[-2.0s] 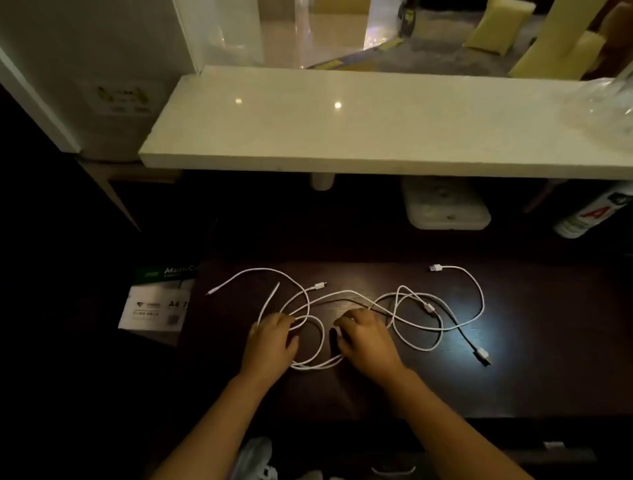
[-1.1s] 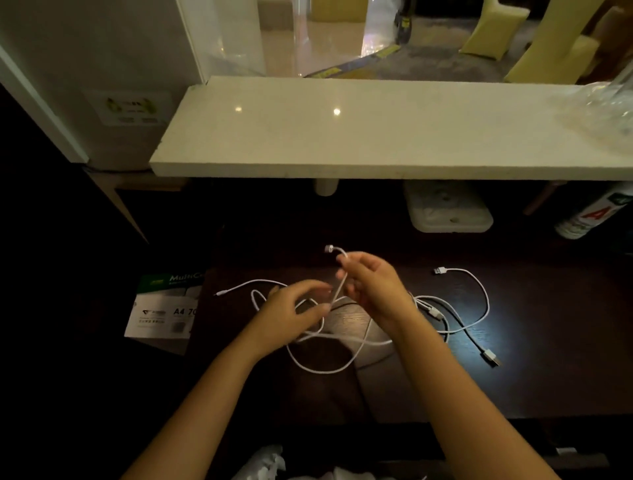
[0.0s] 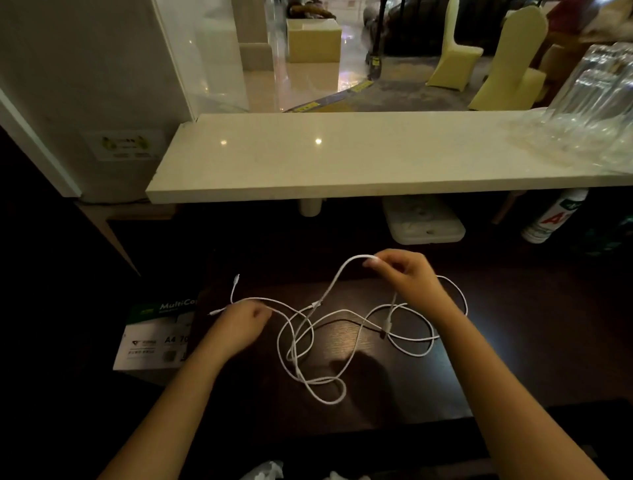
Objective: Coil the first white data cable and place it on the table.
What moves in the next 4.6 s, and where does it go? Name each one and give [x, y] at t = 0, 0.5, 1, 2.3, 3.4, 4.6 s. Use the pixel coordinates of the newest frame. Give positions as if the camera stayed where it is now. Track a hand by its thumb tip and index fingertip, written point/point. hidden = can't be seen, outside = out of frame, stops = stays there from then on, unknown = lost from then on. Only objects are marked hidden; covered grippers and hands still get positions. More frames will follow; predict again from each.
white data cable: [309, 341] [288, 321] [262, 320] [279, 333] [294, 346] [306, 318]
left hand: [269, 308]/[271, 317] [270, 258]/[291, 256] [271, 278]/[287, 274] [305, 293]/[310, 269] [299, 293]/[314, 288] [289, 278]/[302, 271]
right hand: [368, 261]/[363, 266] [354, 264]/[349, 269] [362, 259]/[364, 260] [314, 272]/[316, 252] [316, 291]/[311, 282] [335, 271]/[311, 277]

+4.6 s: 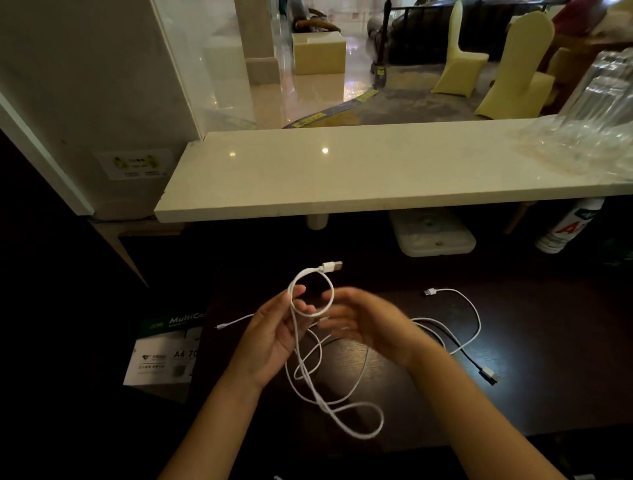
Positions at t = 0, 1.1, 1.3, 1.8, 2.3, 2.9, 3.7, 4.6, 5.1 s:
white data cable: [312, 341] [296, 314] [312, 327] [311, 328] [293, 339] [288, 325] [305, 331] [276, 317] [266, 322]
left hand: [293, 301]/[307, 292] [260, 277]/[275, 270] [288, 282]/[305, 280] [294, 289]/[306, 300] [285, 287]/[302, 285] [272, 278]/[280, 270] [289, 316]/[295, 322] [263, 296]/[274, 293] [246, 299]/[265, 292]
right hand: [341, 290]/[317, 296] [344, 295]/[345, 266] [302, 282]/[297, 260] [309, 280]/[309, 283] [319, 284]/[306, 280] [297, 331]/[284, 342] [326, 301]/[349, 301] [275, 331]/[289, 345] [332, 353]/[336, 371]

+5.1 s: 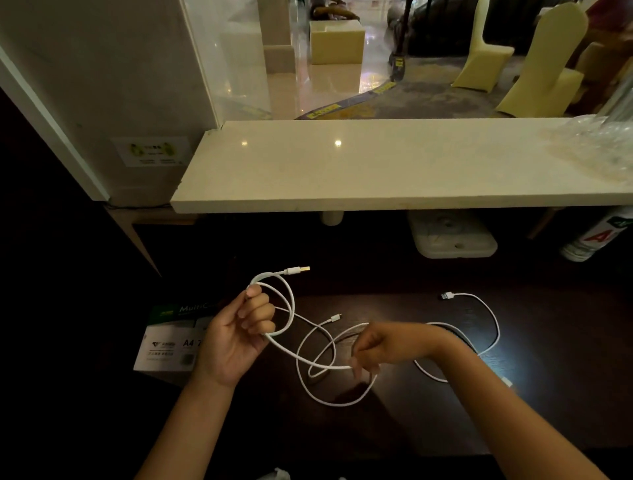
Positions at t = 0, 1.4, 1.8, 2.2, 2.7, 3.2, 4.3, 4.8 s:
white data cable: [282, 322] [298, 331] [315, 328] [315, 297] [302, 298] [316, 316] [321, 334] [315, 319]
left hand: [262, 297]/[283, 292] [289, 309]/[295, 312] [298, 310]/[312, 312] [296, 285]/[310, 283] [276, 283]/[290, 281] [294, 302]/[308, 302] [301, 310]/[319, 312] [295, 301]/[310, 301]
right hand: [348, 357]/[352, 376] [327, 291]/[294, 303] [325, 292]/[320, 299] [345, 253]/[320, 264] [357, 314]/[361, 319] [359, 270]/[357, 263] [333, 347]/[306, 323] [327, 321]/[312, 275]

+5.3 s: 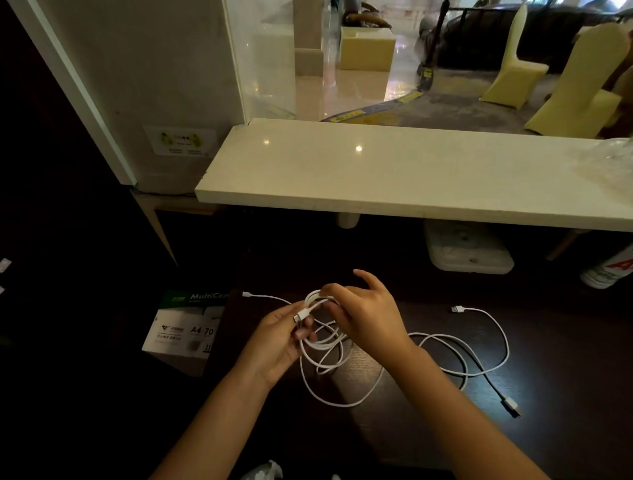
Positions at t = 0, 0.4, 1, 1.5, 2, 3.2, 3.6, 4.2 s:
white data cable: [322, 325] [323, 318] [331, 330] [331, 337] [335, 332] [343, 307] [335, 312] [334, 319]
left hand: [307, 307]/[322, 303] [305, 302]/[322, 304] [315, 308]/[331, 313] [316, 319]/[328, 314] [320, 315]/[334, 319] [312, 313]/[304, 316] [315, 290]/[335, 300] [314, 301]/[321, 316]
right hand: [327, 300]/[324, 291] [342, 270]/[344, 271] [352, 286]/[340, 289] [343, 302]/[335, 312] [335, 276]/[321, 265] [354, 288]/[348, 292] [342, 284]/[331, 289] [340, 299]/[328, 298]

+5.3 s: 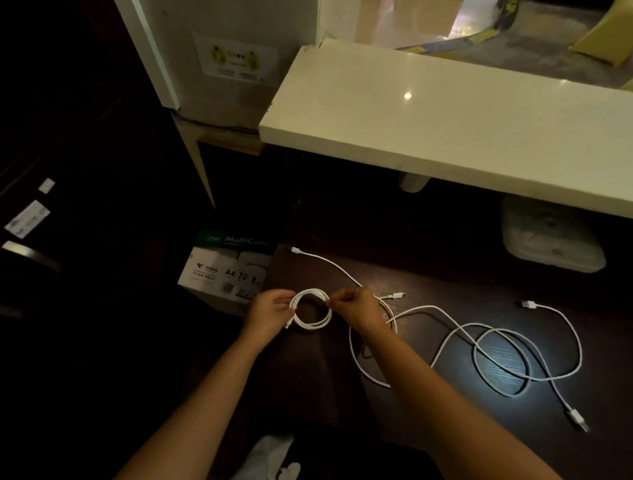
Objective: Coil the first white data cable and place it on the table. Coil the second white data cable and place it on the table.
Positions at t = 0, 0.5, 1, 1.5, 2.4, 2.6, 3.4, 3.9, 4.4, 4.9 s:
white data cable: [311, 309] [310, 310] [317, 309] [321, 301] stops
white data cable: [427, 307] [427, 307] [427, 307] [427, 307] [468, 301] [489, 310] [410, 237] [404, 205] [390, 208] [392, 232]
left hand: [291, 312]/[292, 295] [290, 312]/[295, 296] [296, 309]/[301, 296] [300, 304]/[304, 291] [408, 311]/[417, 289] [442, 318]/[454, 293] [376, 210]/[383, 188] [379, 179]/[391, 196] [353, 173]/[368, 181] [388, 216]/[402, 210]
right hand: [328, 303]/[327, 304] [326, 306]/[325, 307] [335, 309]/[333, 305] [339, 299]/[340, 294] [462, 326]/[464, 324] [467, 336]/[462, 329] [451, 234]/[445, 234] [438, 204]/[432, 203] [438, 226]/[434, 235] [378, 258]/[365, 254]

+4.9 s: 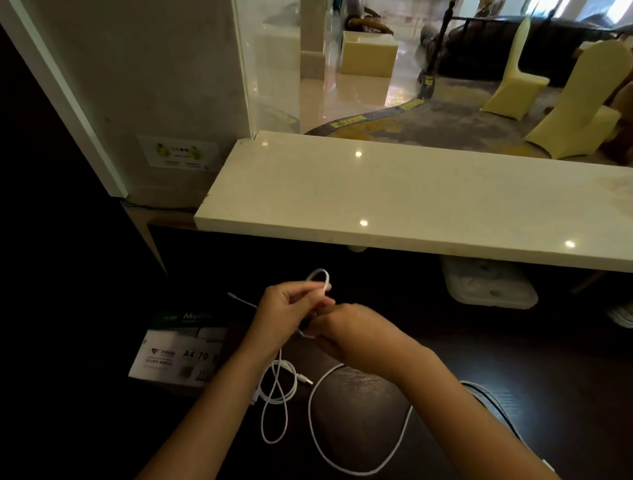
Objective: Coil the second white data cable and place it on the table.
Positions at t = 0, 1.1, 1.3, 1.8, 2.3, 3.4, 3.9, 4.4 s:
white data cable: [292, 332] [296, 278] [306, 243] [313, 255] [294, 274] [294, 254] [292, 264] [325, 255]
left hand: [321, 291]/[333, 283] [298, 230]/[317, 237] [310, 189]/[330, 196] [322, 205]/[344, 214] [301, 230]/[318, 234] [272, 207]/[281, 209] [247, 196]/[258, 203] [297, 238]/[305, 246]
right hand: [316, 334]/[305, 331] [330, 234]/[323, 228] [348, 192]/[336, 187] [354, 203]/[347, 196] [334, 213]/[331, 214] [300, 266]/[289, 272] [349, 280]/[358, 293] [337, 224]/[321, 227]

